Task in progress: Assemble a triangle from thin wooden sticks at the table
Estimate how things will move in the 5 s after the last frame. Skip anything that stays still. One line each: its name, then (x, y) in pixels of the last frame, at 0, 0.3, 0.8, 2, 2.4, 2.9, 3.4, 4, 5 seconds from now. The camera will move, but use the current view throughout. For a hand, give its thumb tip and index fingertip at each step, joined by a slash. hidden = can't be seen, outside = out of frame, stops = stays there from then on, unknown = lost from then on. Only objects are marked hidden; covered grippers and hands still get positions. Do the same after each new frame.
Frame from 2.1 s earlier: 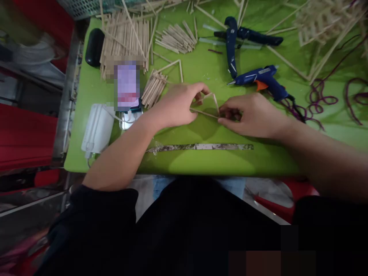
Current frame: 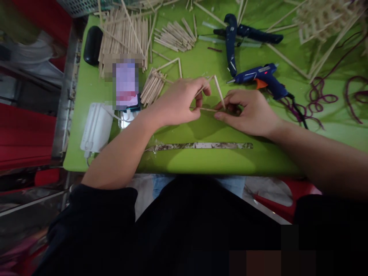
wooden stick triangle: (211, 98) (213, 97) (211, 99) (217, 90) (218, 89) (221, 89) (229, 77) (237, 67) (239, 70)
left hand: (195, 109)/(209, 98) (196, 110)/(211, 98) (197, 115)/(212, 100) (209, 84)/(207, 92) (211, 83)/(207, 91) (211, 88)/(214, 87) (209, 92)/(203, 77) (232, 99)/(228, 93) (227, 99)/(228, 100)
right hand: (212, 116)/(218, 115) (210, 117)/(220, 119) (213, 114)/(218, 117) (219, 104)/(229, 112) (217, 106)/(228, 113) (217, 106)/(227, 113) (223, 99)/(232, 105) (226, 99)/(229, 104) (222, 121)/(238, 115)

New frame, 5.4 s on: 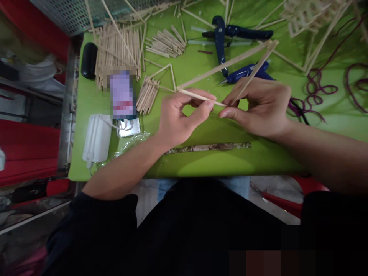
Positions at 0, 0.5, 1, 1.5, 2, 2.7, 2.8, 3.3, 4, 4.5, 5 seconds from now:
wooden stick triangle: (227, 78) (228, 81) (226, 78) (231, 90) (237, 75) (238, 73) (237, 73) (237, 73) (239, 73) (239, 71) (242, 67)
left hand: (220, 103)/(217, 105) (221, 105)/(218, 106) (221, 108)/(219, 107) (219, 110)/(218, 107) (198, 104)/(192, 63) (187, 88)/(194, 74) (188, 86)/(195, 77) (182, 92)/(190, 75) (188, 92)/(192, 72) (191, 87)/(195, 74) (187, 89)/(194, 84)
right hand: (214, 122)/(226, 113) (214, 124)/(222, 113) (215, 125)/(232, 116) (213, 125)/(230, 119) (215, 115)/(231, 111) (214, 110)/(235, 110) (214, 109)/(234, 110) (215, 113)/(233, 111) (216, 114)/(235, 110) (216, 110)/(236, 111) (222, 103)/(240, 107)

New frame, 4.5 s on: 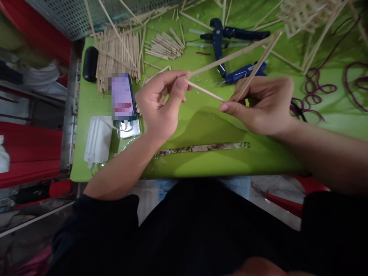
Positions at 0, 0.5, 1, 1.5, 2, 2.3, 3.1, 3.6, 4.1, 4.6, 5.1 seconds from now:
wooden stick triangle: (235, 72) (238, 69) (239, 67) (237, 73) (238, 71) (238, 71) (240, 73) (240, 70) (238, 52) (238, 48) (232, 45)
left hand: (188, 88)/(192, 75) (184, 91)/(192, 85) (187, 92)/(193, 85) (186, 84)/(193, 85) (184, 87)/(192, 85) (183, 89)/(191, 84) (179, 92)/(193, 80) (179, 91)/(185, 81) (179, 85)/(186, 83) (181, 86)/(186, 85) (176, 85)/(182, 79)
right hand: (214, 110)/(233, 111) (219, 104)/(238, 108) (215, 108)/(238, 108) (213, 112)/(234, 110) (214, 112)/(236, 109) (215, 113)/(236, 109) (216, 113)/(238, 111) (218, 111)/(240, 109) (227, 102)/(235, 99) (243, 92)/(237, 98) (269, 74)/(237, 94)

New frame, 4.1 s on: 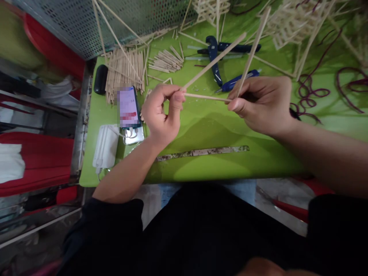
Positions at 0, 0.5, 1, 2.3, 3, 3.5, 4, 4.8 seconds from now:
wooden stick triangle: (228, 67) (227, 65) (222, 63) (230, 68) (225, 76) (229, 90) (227, 93) (226, 95)
left hand: (178, 96)/(185, 94) (180, 97)/(185, 95) (175, 96)/(181, 90) (183, 98)/(186, 97) (180, 93)/(186, 91) (195, 99)/(196, 100) (195, 100)/(197, 100) (195, 101)/(195, 102)
right hand: (221, 110)/(229, 106) (233, 101)/(231, 105) (254, 86)/(231, 102) (227, 91)/(229, 88) (250, 71)/(241, 66) (250, 67)/(247, 69) (245, 71)/(246, 74) (248, 66)/(243, 65)

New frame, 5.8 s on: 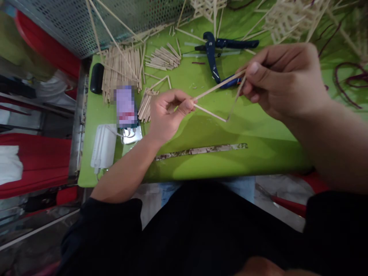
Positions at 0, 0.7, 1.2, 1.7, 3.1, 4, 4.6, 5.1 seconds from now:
wooden stick triangle: (223, 97) (219, 98) (212, 94) (213, 95) (213, 100) (211, 93) (216, 83) (234, 56)
left hand: (195, 104)/(198, 105) (189, 102)/(186, 103) (175, 91)/(180, 87) (177, 84)/(178, 84) (183, 93)/(181, 90) (185, 89)/(179, 83) (159, 79)/(170, 100) (178, 93)/(190, 99)
right hand: (241, 69)/(242, 75) (243, 72)/(240, 79) (239, 79)/(235, 84) (237, 75)/(233, 85) (239, 74)/(237, 88) (239, 71)/(236, 84) (239, 59)/(243, 73) (258, 42)/(258, 56)

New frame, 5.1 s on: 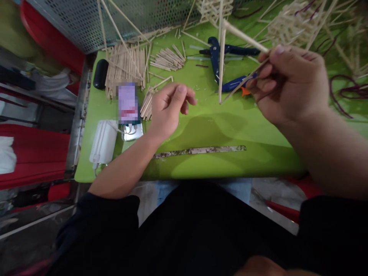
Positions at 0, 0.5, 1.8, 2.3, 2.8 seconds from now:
wooden stick triangle: (237, 61) (232, 70) (218, 83) (212, 101) (222, 96)
left hand: (183, 92)/(193, 99) (201, 93)/(196, 96) (183, 80)/(188, 98) (174, 67)/(186, 92) (151, 67)/(188, 95)
right hand: (261, 49)/(260, 62) (252, 59)/(255, 71) (237, 66)/(240, 81) (224, 85)/(225, 93) (237, 82)/(237, 81)

